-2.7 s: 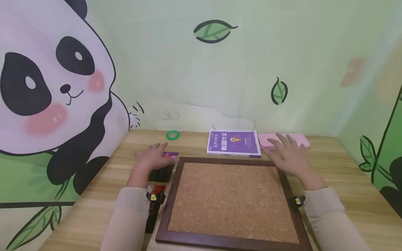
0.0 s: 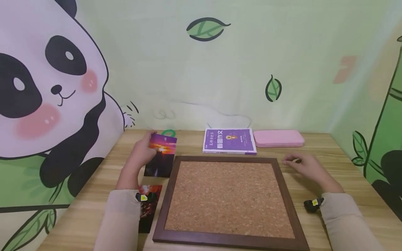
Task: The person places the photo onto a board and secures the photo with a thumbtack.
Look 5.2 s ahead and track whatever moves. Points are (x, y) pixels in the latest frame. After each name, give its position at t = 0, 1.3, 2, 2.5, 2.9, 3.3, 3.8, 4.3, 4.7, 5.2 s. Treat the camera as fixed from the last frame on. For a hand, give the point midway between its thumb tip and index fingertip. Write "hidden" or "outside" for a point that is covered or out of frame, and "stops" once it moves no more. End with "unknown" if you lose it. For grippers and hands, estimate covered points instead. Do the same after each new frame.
purple sunset photo: (161, 155) (193, 176) (196, 185) stops
small metal thumbtack: (283, 162) (205, 151) (199, 166) stops
left hand: (157, 139) (186, 158) (192, 168) stops
right hand: (275, 159) (204, 150) (197, 162) stops

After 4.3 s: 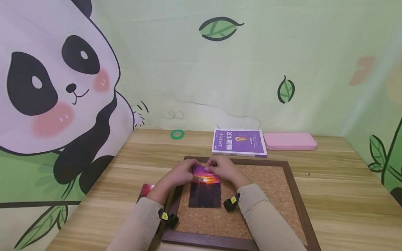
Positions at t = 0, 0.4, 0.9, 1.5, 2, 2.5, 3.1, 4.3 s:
left hand: (200, 170) (200, 169) (200, 170) (200, 169) (200, 170) (200, 170) (200, 170) (192, 163)
right hand: (204, 165) (204, 165) (204, 165) (204, 165) (204, 165) (204, 164) (204, 165) (213, 154)

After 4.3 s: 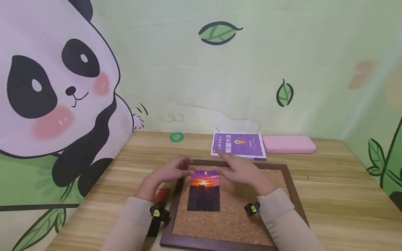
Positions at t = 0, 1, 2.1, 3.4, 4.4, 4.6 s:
red autumn forest photo: (158, 208) (158, 208) (161, 182) stops
left hand: (191, 165) (161, 178) (158, 161) stops
right hand: (212, 157) (279, 154) (294, 169) stops

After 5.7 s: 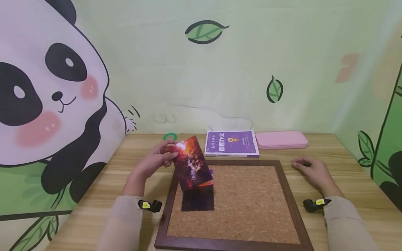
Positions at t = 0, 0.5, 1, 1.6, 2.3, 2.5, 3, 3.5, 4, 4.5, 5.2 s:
red autumn forest photo: (191, 163) (241, 182) (237, 183) (237, 187) stops
small metal thumbtack: (293, 163) (293, 163) (293, 162) (292, 162) (281, 152) (258, 148) (233, 171) stops
left hand: (178, 148) (226, 161) (222, 165) (223, 167) stops
right hand: (283, 159) (284, 159) (284, 159) (283, 158) (273, 150) (255, 148) (227, 165) stops

